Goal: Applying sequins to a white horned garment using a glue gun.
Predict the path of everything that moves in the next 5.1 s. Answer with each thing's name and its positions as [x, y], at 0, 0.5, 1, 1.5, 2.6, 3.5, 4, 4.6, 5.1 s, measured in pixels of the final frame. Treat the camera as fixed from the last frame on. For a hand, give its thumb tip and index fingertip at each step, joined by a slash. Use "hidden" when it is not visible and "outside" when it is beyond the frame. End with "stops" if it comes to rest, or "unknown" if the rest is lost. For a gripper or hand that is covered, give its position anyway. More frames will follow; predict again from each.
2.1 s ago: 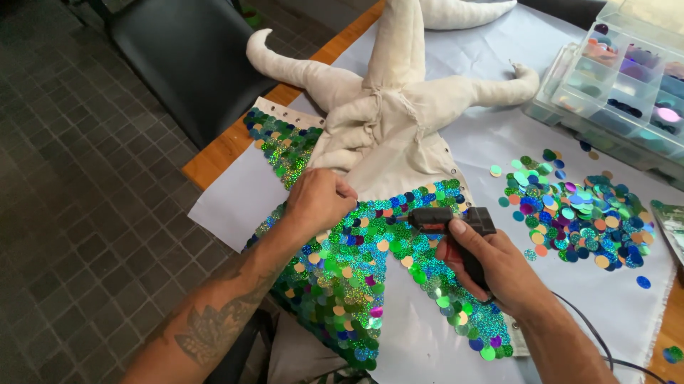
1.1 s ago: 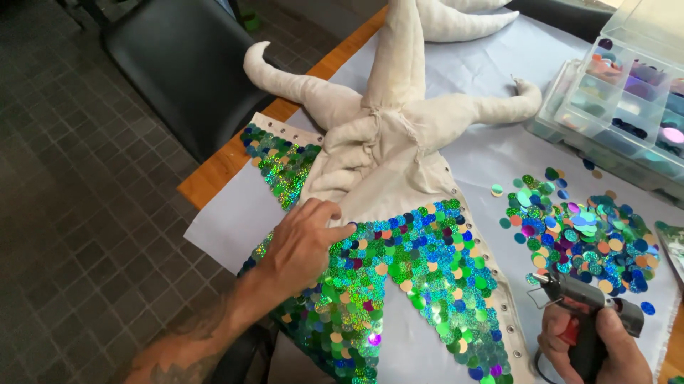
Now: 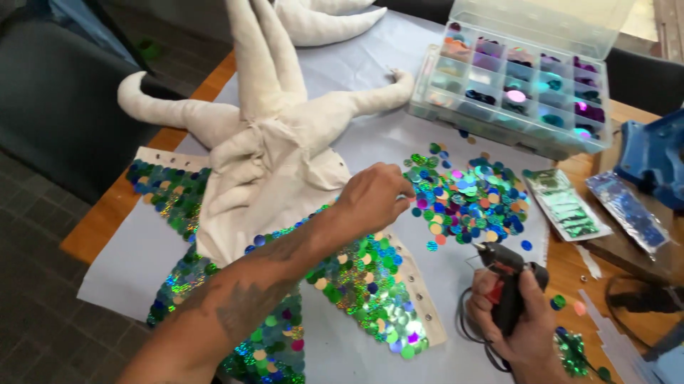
black hot glue gun: [510, 274] [506, 281] [503, 285] [506, 284] [499, 279] [277, 218] [271, 216] stops
green round sequin: hidden hidden hidden [423, 177] [375, 188] hidden hidden hidden hidden
left hand: [406, 203]/[409, 198] [419, 205]/[421, 192] [416, 194]/[421, 184] [422, 190]/[429, 177] [370, 194]/[372, 184] [217, 244]/[211, 245] [211, 252]/[215, 243] [204, 251]/[211, 247] [224, 235]/[215, 234]
right hand: [533, 271]/[490, 290] [527, 279]/[486, 296] [522, 284]/[482, 301] [523, 283]/[484, 300] [517, 279]/[477, 293] [266, 228]/[302, 248] [258, 224]/[297, 244] stops

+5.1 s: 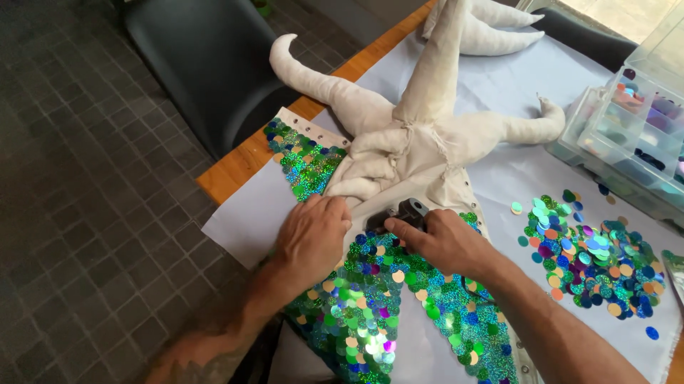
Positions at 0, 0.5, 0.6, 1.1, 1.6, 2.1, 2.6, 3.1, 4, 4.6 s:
black hot glue gun: [402, 215] [396, 221] [398, 221] [428, 228] [438, 243] [441, 245] [437, 243] [438, 246] [568, 338] [577, 338]
left hand: [351, 224]/[344, 221] [351, 224]/[342, 221] [352, 223]/[343, 221] [359, 225]/[347, 221] [359, 223]/[350, 221] [353, 234]/[350, 226] [354, 233]/[349, 227] [354, 230]/[352, 226] [338, 254]/[361, 233] [331, 222]/[344, 208]
right hand: [390, 225]/[416, 252] [384, 233]/[424, 253] [386, 233]/[423, 252] [414, 230]/[432, 269] [431, 246]/[441, 288] [434, 250]/[440, 291] [429, 246]/[436, 286] [430, 250]/[439, 291] [582, 351]/[549, 341] [525, 355]/[522, 326]

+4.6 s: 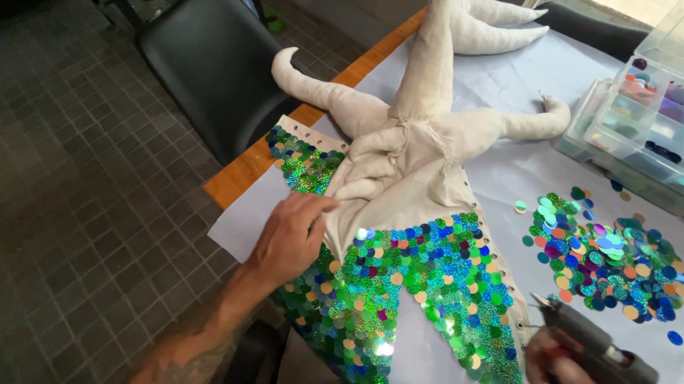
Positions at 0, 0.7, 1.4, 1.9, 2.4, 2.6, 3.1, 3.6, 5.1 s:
black hot glue gun: [588, 341] [403, 234] [377, 245] [453, 239] [530, 305] [530, 310] [512, 305] [388, 221] [515, 221]
left hand: [327, 225]/[340, 212] [333, 215]/[321, 219] [332, 216]/[318, 220] [351, 242]/[347, 231] [352, 255]/[358, 230] [346, 257]/[357, 233] [337, 246]/[352, 221] [338, 216]/[322, 220] [393, 285]/[382, 246]
right hand: [532, 359]/[531, 329] [410, 268]/[380, 228] [386, 260]/[378, 228] [423, 260]/[436, 227] [490, 322]/[507, 283] [492, 327]/[511, 288] [481, 319]/[498, 285] [384, 251]/[379, 221] [490, 240]/[492, 224]

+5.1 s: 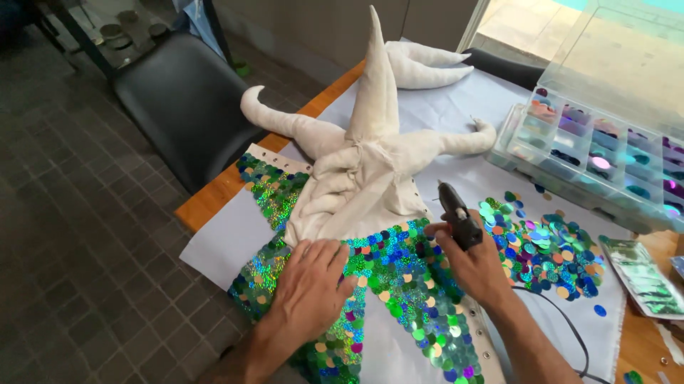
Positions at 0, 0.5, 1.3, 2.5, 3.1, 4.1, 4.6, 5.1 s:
black hot glue gun: [458, 215] [443, 212] [461, 248] [444, 206] [434, 203] [440, 208] [439, 194] [442, 202]
left hand: [358, 280]/[347, 247] [389, 272]/[379, 246] [343, 202]/[314, 178] [335, 213]/[322, 208] [318, 219]/[308, 218] [363, 235]/[362, 222] [405, 255]/[410, 228] [407, 256]/[403, 220]
right hand: [440, 234]/[441, 221] [430, 228]/[434, 220] [458, 269]/[473, 251] [431, 228]/[451, 209] [430, 226]/[441, 205] [426, 230]/[446, 210] [430, 216]/[445, 198] [431, 226]/[450, 206]

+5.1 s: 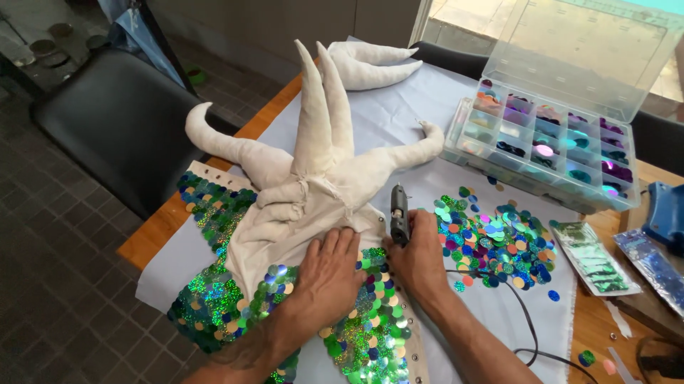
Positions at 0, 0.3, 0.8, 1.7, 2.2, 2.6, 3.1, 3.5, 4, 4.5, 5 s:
black hot glue gun: [399, 214] [403, 219] [469, 326] [517, 326] [514, 323] [514, 324] [508, 321] [512, 326] [516, 326] [515, 323] [427, 260]
left hand: [367, 276]/[361, 238] [370, 277]/[360, 234] [391, 282]/[386, 259] [464, 253]/[468, 250] [454, 248]/[462, 239] [451, 243]/[455, 239] [436, 231]/[435, 230] [453, 239]/[448, 241] [447, 252]/[451, 244] [462, 255]/[465, 251] [359, 247]/[355, 243]
right hand: [391, 239]/[407, 218] [393, 242]/[413, 223] [455, 327]/[463, 318] [492, 321]/[511, 313] [492, 320]/[509, 311] [490, 321]/[507, 311] [485, 319]/[501, 309] [488, 322]/[503, 314] [491, 323]/[506, 316] [492, 323]/[505, 315] [417, 266]/[427, 290]

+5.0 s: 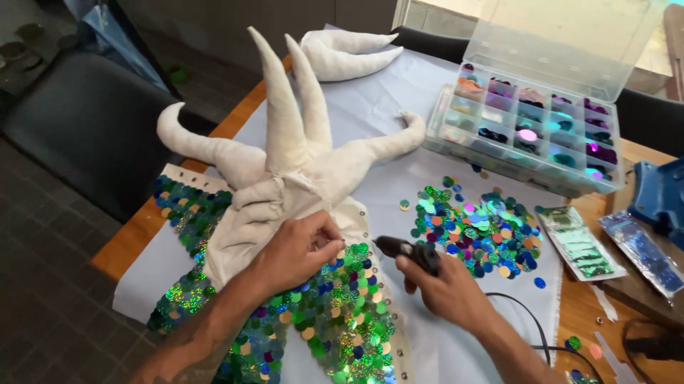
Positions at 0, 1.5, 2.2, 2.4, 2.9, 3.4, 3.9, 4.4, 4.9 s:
black hot glue gun: [411, 254] [392, 231] [411, 242] [410, 241] [410, 241] [410, 243] [413, 244] [478, 255] [536, 296]
blue round sequin: [342, 245] hidden hidden hidden [355, 238] [355, 238] [355, 238] [355, 238] hidden
left hand: [341, 245]/[337, 241] [348, 240]/[346, 237] [345, 243]/[347, 242] [342, 243]/[349, 242] [341, 236]/[346, 231] [334, 250]/[346, 245] [333, 252]/[348, 241] [330, 251]/[354, 242] [418, 253]/[423, 241]
right hand: [402, 261]/[413, 284] [383, 239]/[415, 265] [406, 243]/[402, 272] [406, 243]/[399, 267] [406, 244]/[400, 267] [407, 244]/[399, 268] [409, 247]/[402, 271] [472, 254]/[451, 256] [531, 292]/[504, 290]

